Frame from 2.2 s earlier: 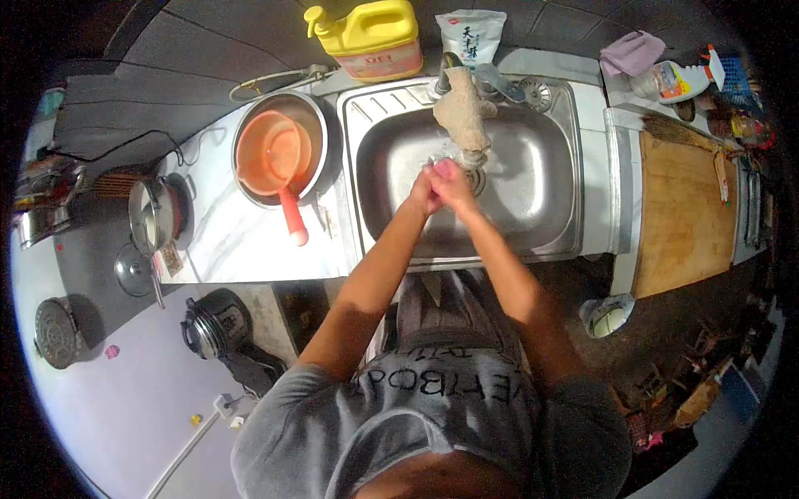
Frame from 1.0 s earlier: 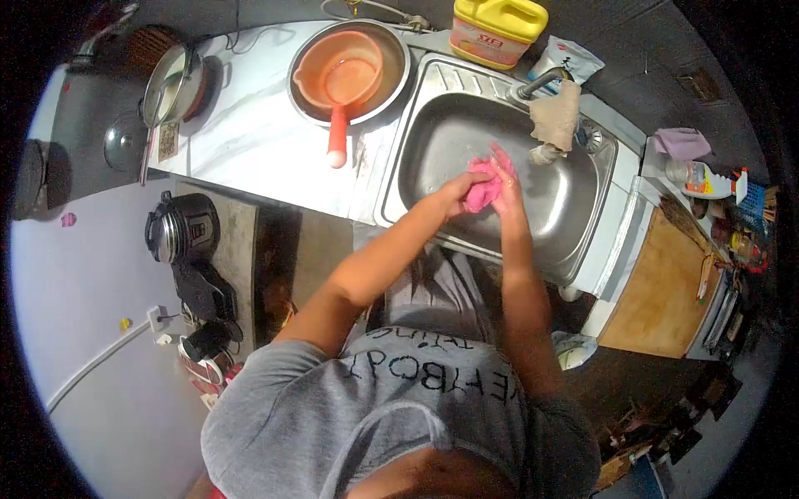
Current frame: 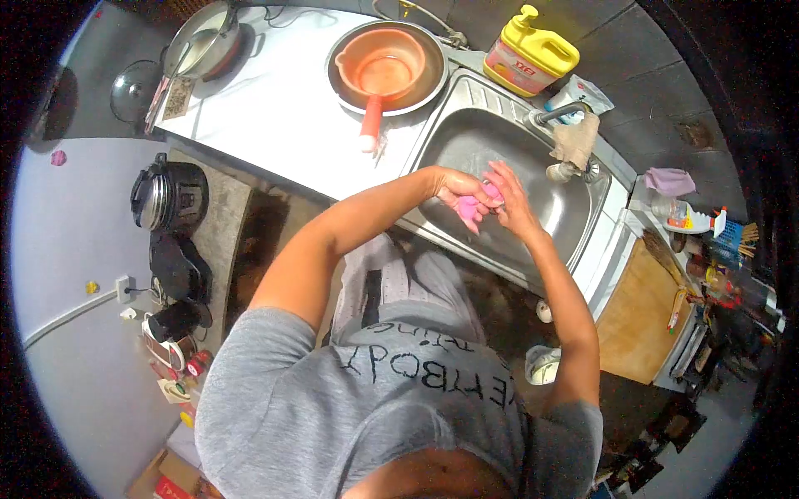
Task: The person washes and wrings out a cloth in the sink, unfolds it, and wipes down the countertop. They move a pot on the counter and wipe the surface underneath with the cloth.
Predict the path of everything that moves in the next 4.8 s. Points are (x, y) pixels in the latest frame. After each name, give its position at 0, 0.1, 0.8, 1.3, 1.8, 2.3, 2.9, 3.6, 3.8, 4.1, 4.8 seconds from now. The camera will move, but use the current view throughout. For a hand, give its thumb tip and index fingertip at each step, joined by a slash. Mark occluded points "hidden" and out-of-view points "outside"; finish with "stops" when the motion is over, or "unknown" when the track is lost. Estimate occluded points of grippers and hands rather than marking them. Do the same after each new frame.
pink cloth: (478, 201) (483, 198) (487, 186) (491, 197) (451, 201) (271, 140) (230, 91) (227, 86) (232, 88) (240, 93) (241, 87)
left hand: (497, 204)/(495, 211) (499, 203)/(498, 209) (478, 190)/(476, 185) (489, 187)/(488, 179) (456, 220)/(444, 194) (267, 144)/(270, 134) (202, 115)/(212, 106) (194, 96)/(201, 89) (198, 92)/(205, 89) (217, 84)/(224, 79) (226, 111)/(234, 99)
right hand: (495, 201)/(488, 173) (495, 195)/(490, 175) (483, 195)/(485, 193) (485, 211)/(482, 207) (461, 189)/(454, 190) (277, 119)/(284, 125) (264, 54)/(260, 62) (269, 59)/(270, 71) (272, 61)/(271, 74) (287, 63)/(289, 76) (261, 101)/(267, 88)

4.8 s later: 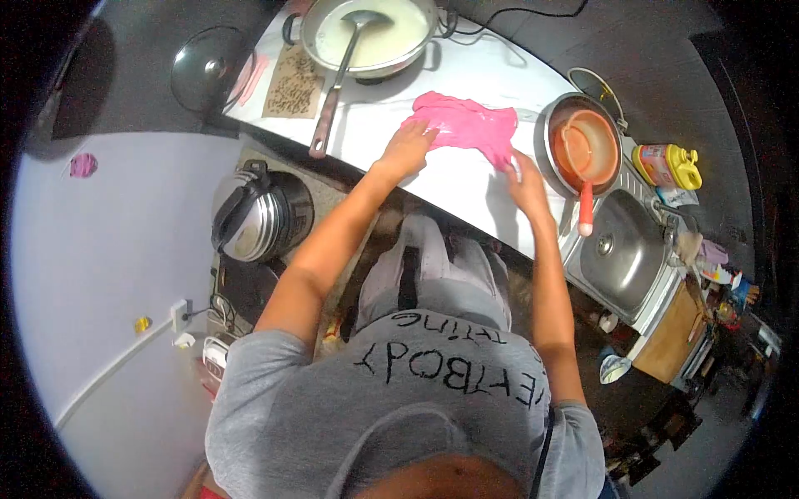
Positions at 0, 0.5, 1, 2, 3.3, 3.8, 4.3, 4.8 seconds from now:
pink cloth: (464, 126) (449, 115) (484, 52) (475, 54) (474, 49) (443, 95) (514, 192) (414, 152)
left hand: (428, 145)/(437, 131) (440, 128)/(426, 106) (483, 59)/(464, 44) (472, 64)/(470, 47) (427, 187)/(440, 171) (417, 162)/(425, 143) (427, 227)/(435, 208) (389, 218)/(399, 203)
right hand: (509, 163)/(512, 148) (442, 124)/(442, 104) (482, 61)/(484, 47) (473, 50)/(488, 43) (473, 40)/(480, 30) (428, 108)/(432, 88) (511, 186)/(529, 170) (400, 167)/(400, 145)

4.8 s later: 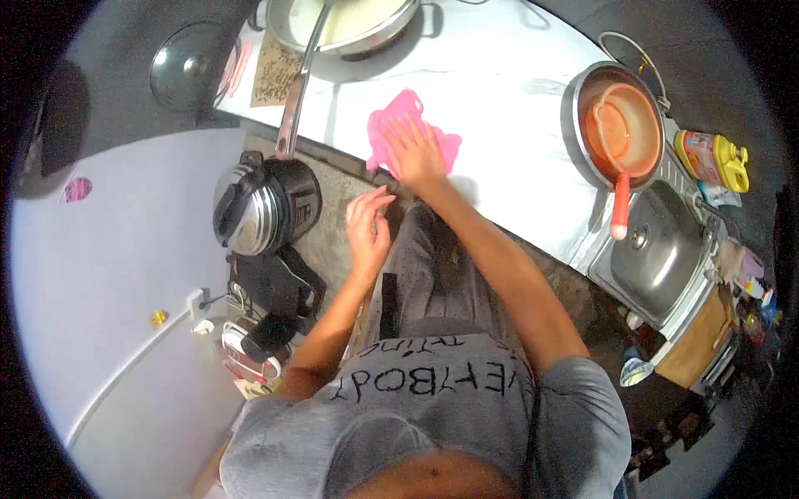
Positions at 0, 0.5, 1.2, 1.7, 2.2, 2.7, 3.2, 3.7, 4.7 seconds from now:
pink cloth: (409, 137) (504, 139) (480, 134) (568, 207) (568, 207) (568, 207) (568, 207) (568, 207) (372, 108)
steel electric pot with ladle: (343, 17) (343, 17) (343, 17) (343, 17) outside (437, 19) (501, 65) (485, 58) (489, 64)
left hand: (379, 218)/(390, 201) (366, 188)/(379, 174) (340, 190)/(349, 181) (259, 123)/(261, 116) (258, 5)/(269, 18) (311, 30)/(324, 53) (397, 100)/(400, 110) (390, 100)/(395, 108) (335, 139)/(332, 123)
right hand: (395, 155)/(393, 129) (516, 155)/(512, 145) (465, 155)/(467, 145) (512, 114)/(523, 92) outside outside/(536, 0) (579, 21)/(579, 36) (635, 135)/(629, 136) (350, 111)/(347, 90)

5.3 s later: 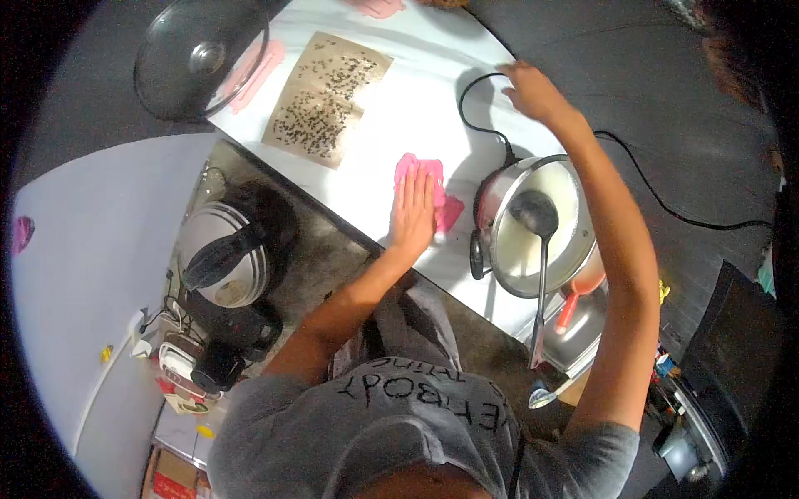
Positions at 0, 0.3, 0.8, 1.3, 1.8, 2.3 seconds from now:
pink cloth: (427, 192) (434, 153) (474, 102) (455, 122) (503, 111) (474, 50)
black power cord: (512, 76) (507, 80) (570, 113) (556, 100) (556, 108) (541, 99)
left hand: (438, 206)/(428, 170) (447, 165)/(438, 132) (479, 105)/(486, 91) (456, 134)/(470, 113) (508, 119)/(521, 109) (476, 51)/(475, 30)
right hand: (508, 89)/(500, 70) (511, 79)/(492, 67) (558, 103)/(547, 85) (550, 89)/(541, 76) (566, 98)/(556, 87) (553, 92)/(544, 82)

